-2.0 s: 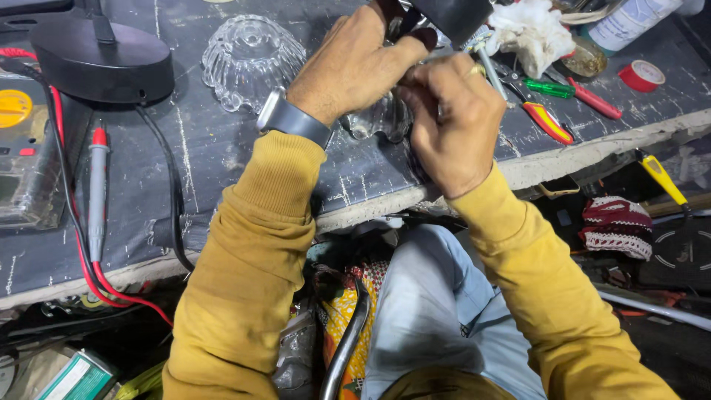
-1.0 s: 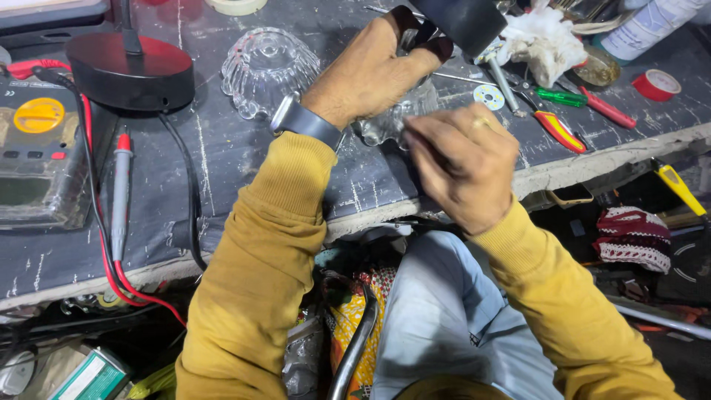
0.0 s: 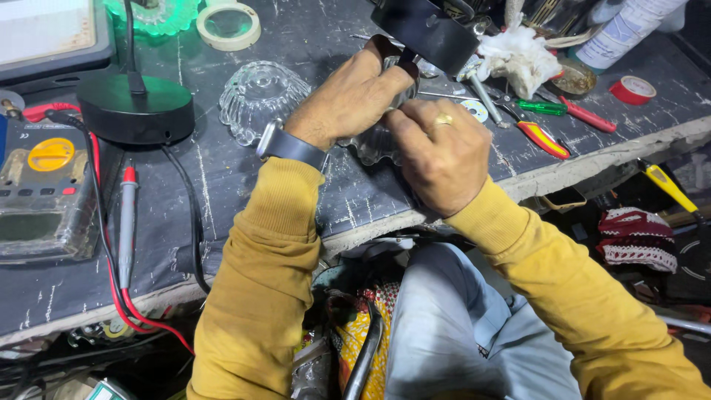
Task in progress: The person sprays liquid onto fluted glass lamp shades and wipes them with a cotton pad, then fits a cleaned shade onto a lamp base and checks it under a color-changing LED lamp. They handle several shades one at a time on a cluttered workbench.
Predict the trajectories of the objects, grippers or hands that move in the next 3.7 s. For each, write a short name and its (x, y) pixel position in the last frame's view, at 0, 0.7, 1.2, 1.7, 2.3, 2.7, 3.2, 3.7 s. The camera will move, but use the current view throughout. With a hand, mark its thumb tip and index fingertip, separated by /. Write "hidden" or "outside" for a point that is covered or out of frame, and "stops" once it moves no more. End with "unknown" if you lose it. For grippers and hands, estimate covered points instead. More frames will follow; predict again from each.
small white cotton pad: (397, 125) (407, 114) (403, 120) (398, 126) (417, 156) (420, 149) (417, 114) (410, 161)
left hand: (405, 74)/(401, 57) (418, 81)/(405, 60) (416, 81)/(409, 62) (425, 86)/(413, 49) (419, 95)/(411, 52) (430, 93)/(421, 49) (430, 90)/(420, 47) (435, 88)/(417, 44)
right hand: (400, 137)/(391, 119) (444, 118)/(417, 110) (429, 114)/(420, 100) (409, 140)/(409, 127) (412, 142)/(419, 133) (420, 139)/(430, 135) (426, 126)/(430, 119) (416, 167)/(413, 156)

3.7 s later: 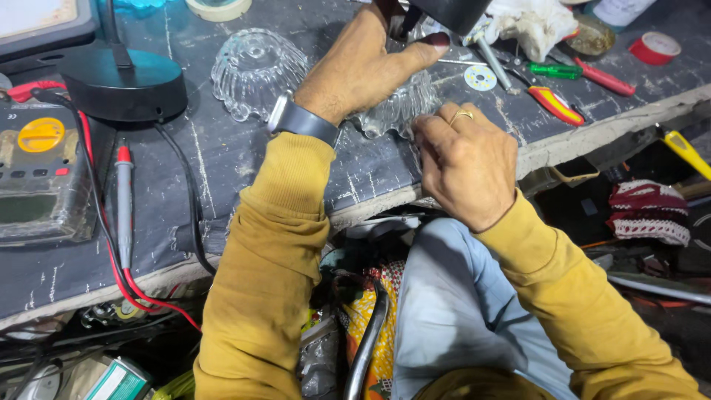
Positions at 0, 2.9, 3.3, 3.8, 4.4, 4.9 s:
black lamp base with fluted clear glass shade: (409, 50) (424, 50) (422, 46) (425, 41) (425, 40) (424, 47)
small white cotton pad: (413, 132) (425, 102) (415, 125) (411, 92) (415, 121) (423, 86)
left hand: (439, 51)/(419, 4) (460, 51)/(418, 15) (463, 49)/(415, 15) (443, 41)/(397, 44) (453, 51)/(425, 18) (462, 55)/(416, 19)
right hand: (419, 138)/(416, 126) (436, 110)/(441, 105) (424, 124)/(439, 119) (424, 103)/(442, 95) (425, 124)/(451, 115) (430, 110)/(447, 110)

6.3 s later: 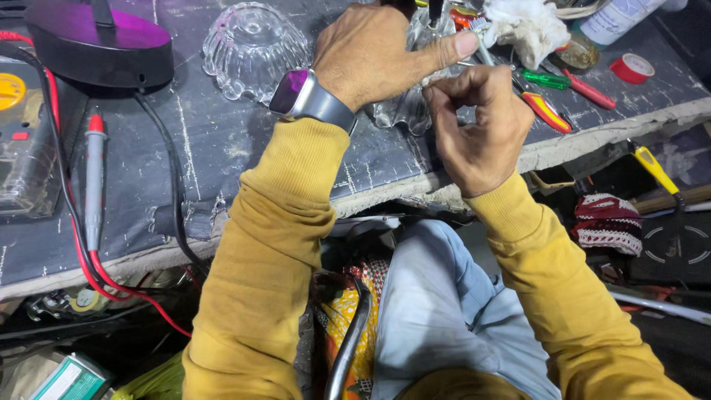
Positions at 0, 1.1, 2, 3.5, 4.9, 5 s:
small white cotton pad: (427, 84) (452, 71) (416, 79) hidden hidden hidden
left hand: (473, 50)/(415, 20) (427, 112)/(428, 78) (418, 123)/(407, 45) (400, 115)/(391, 45) (420, 130)/(402, 36) (424, 129)/(404, 33)
right hand: (432, 103)/(456, 108) (467, 87)/(489, 75) (427, 97)/(431, 76) (422, 107)/(411, 67) (458, 67)/(450, 47) (453, 69)/(452, 53)

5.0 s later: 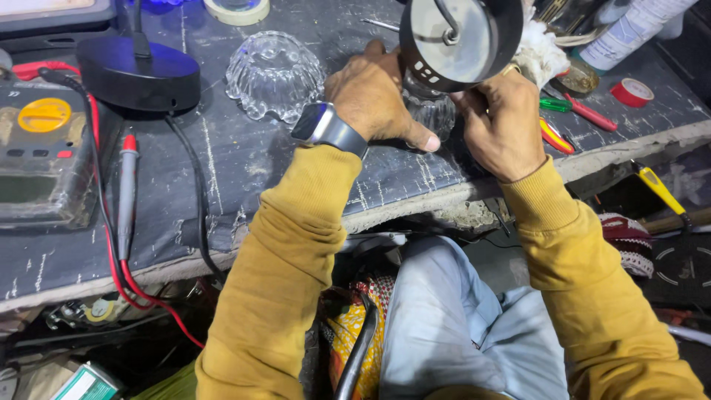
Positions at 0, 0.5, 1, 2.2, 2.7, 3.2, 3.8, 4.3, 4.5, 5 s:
black lamp base with fluted clear glass shade: (439, 78) (443, 78) (441, 76) (428, 65) (425, 72) (430, 62) (430, 50) (419, 63) stops
small white cotton pad: hidden hidden hidden (452, 108) hidden hidden (404, 113) hidden hidden hidden
left hand: (432, 150)/(412, 61) (442, 145)/(402, 77) (423, 141)/(389, 73) (451, 97)/(425, 10) (460, 63)/(426, 24) (462, 57)/(436, 16) (464, 55)/(440, 0) (455, 55)/(424, 6) (456, 54)/(418, 4) (449, 54)/(416, 12)
right hand: (459, 94)/(458, 80) (459, 107)/(459, 100) (451, 97)/(453, 91) (442, 110)/(451, 103) (439, 107)/(447, 105) (413, 136)/(418, 130) (415, 117)/(414, 113) (416, 118)/(424, 112) (402, 132)/(409, 127) (409, 107)/(421, 106)

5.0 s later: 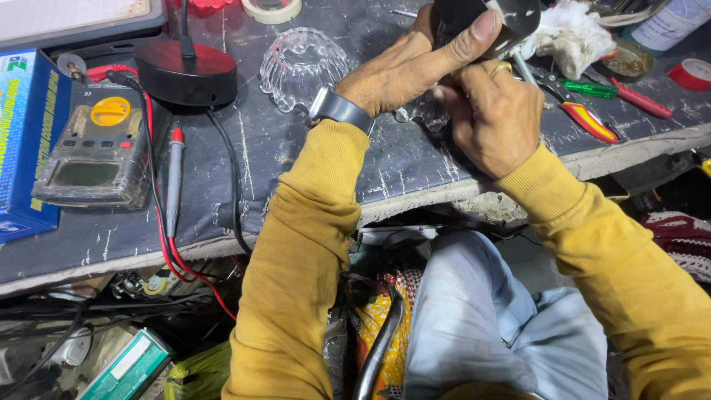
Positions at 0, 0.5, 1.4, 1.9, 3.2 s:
black lamp base with fluted clear glass shade: (453, 56) (450, 59) (411, 67) (401, 83) (400, 93)
small white cotton pad: hidden (495, 74) (430, 123) hidden (429, 124)
left hand: (481, 40)/outside (482, 74)/(451, 14) (433, 80)/(413, 48) (419, 103)/(409, 64) (412, 91)/(425, 71)
right hand: (439, 97)/(452, 95) (500, 82)/(509, 83) (446, 130)/(444, 121) (465, 145)/(451, 131) (444, 131)/(453, 125)

